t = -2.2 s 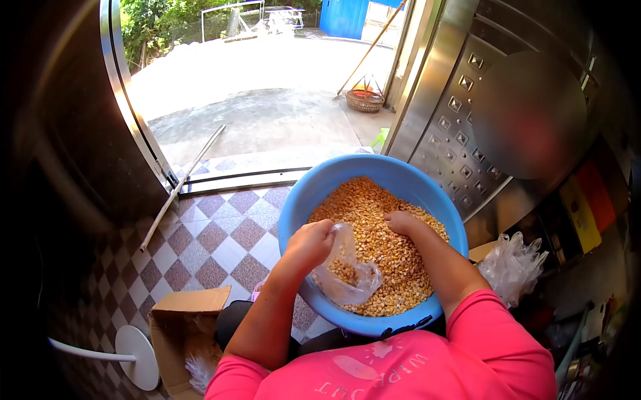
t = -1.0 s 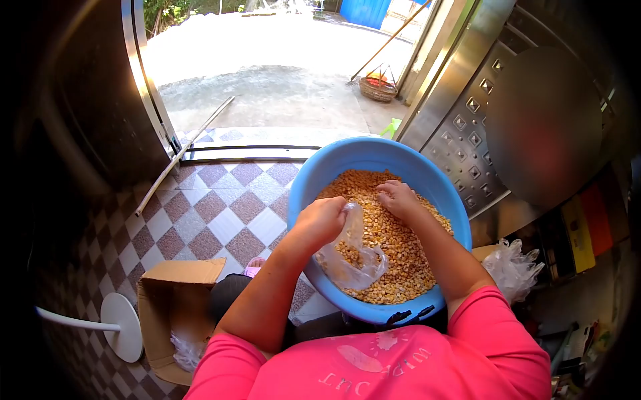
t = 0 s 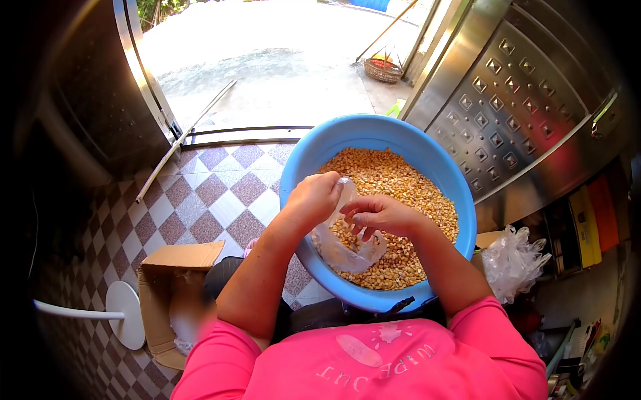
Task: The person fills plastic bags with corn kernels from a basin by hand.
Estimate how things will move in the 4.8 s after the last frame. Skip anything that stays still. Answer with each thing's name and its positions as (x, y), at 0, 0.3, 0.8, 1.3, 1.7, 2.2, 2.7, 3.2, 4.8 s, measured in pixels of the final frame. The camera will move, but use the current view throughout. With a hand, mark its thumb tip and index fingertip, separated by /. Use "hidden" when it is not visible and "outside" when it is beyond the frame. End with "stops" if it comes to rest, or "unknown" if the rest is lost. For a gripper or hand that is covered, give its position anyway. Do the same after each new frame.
right hand: (354, 219)/(343, 214) (360, 228)/(363, 224) (381, 213)/(380, 215) (387, 206)/(384, 199) (365, 204)/(353, 198) (389, 188)/(389, 177) (386, 206)/(382, 204) (359, 211)/(345, 203) (365, 209)/(352, 203)

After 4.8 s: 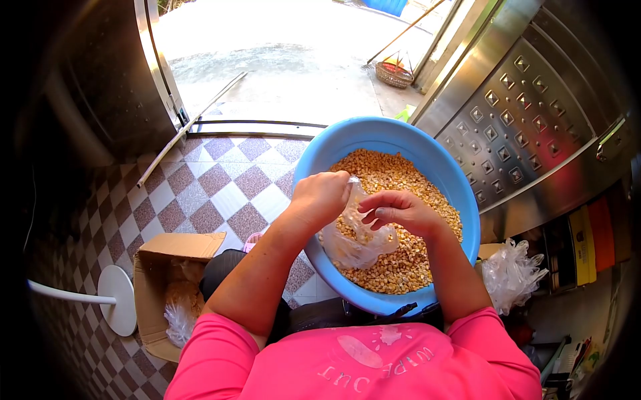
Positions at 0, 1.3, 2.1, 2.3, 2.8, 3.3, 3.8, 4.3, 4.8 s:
right hand: (378, 212)/(365, 205) (379, 217)/(362, 208) (394, 224)/(388, 219) (390, 206)/(385, 204) (387, 203)/(378, 199) (387, 225)/(382, 220) (375, 210)/(369, 202) (386, 217)/(383, 206) (392, 203)/(389, 199)

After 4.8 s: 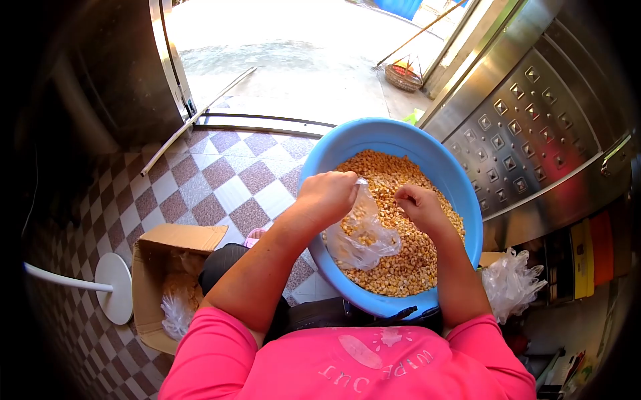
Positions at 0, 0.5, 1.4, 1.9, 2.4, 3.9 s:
right hand: (398, 206)/(395, 202) (386, 203)/(382, 196) (389, 200)/(392, 202) (388, 200)/(387, 197) (383, 219)/(386, 216) (392, 204)/(391, 202)

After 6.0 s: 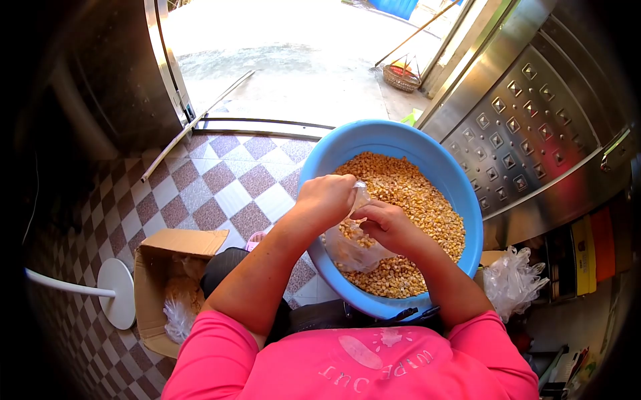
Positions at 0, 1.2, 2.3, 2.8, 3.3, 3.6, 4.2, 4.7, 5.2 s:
right hand: (364, 228)/(354, 219) (388, 211)/(385, 207) (382, 234)/(376, 227) (371, 214)/(365, 206) (380, 204)/(377, 195) (380, 225)/(375, 219) (367, 214)/(357, 208) (374, 209)/(362, 203) (385, 228)/(382, 223)

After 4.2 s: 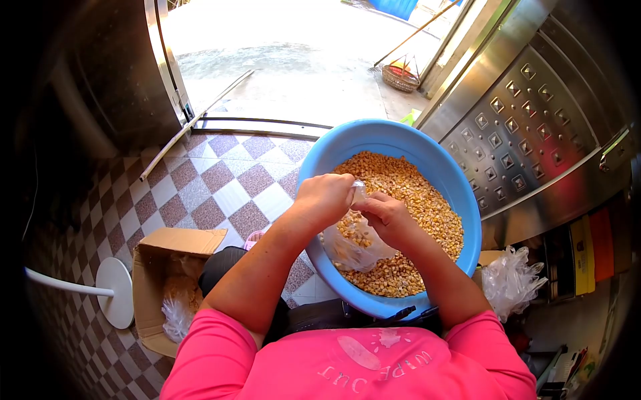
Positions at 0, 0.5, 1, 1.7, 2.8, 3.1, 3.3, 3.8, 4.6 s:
right hand: (366, 213)/(355, 207) (373, 207)/(361, 202) (383, 228)/(380, 223) (362, 217)/(353, 210) (388, 206)/(385, 203) (371, 218)/(362, 210) (371, 216)/(365, 206) (380, 228)/(376, 218) (367, 222)/(359, 214)

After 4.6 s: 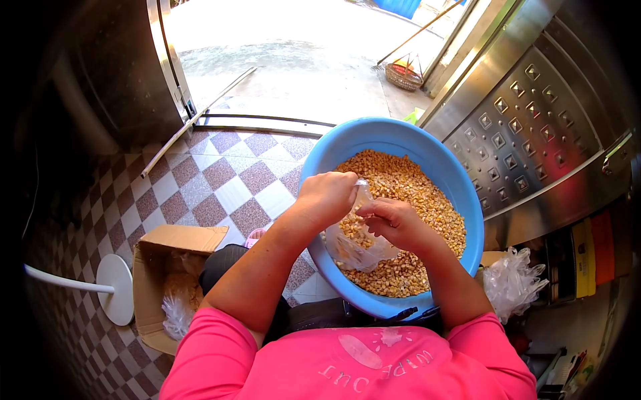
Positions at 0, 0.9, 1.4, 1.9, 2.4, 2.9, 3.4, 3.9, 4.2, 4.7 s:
right hand: (370, 221)/(362, 213) (389, 224)/(386, 216) (389, 210)/(385, 205) (384, 206)/(376, 196) (385, 233)/(379, 225) (388, 216)/(385, 212) (382, 212)/(375, 202) (384, 232)/(381, 227) (387, 211)/(386, 208) (383, 212)/(380, 203)

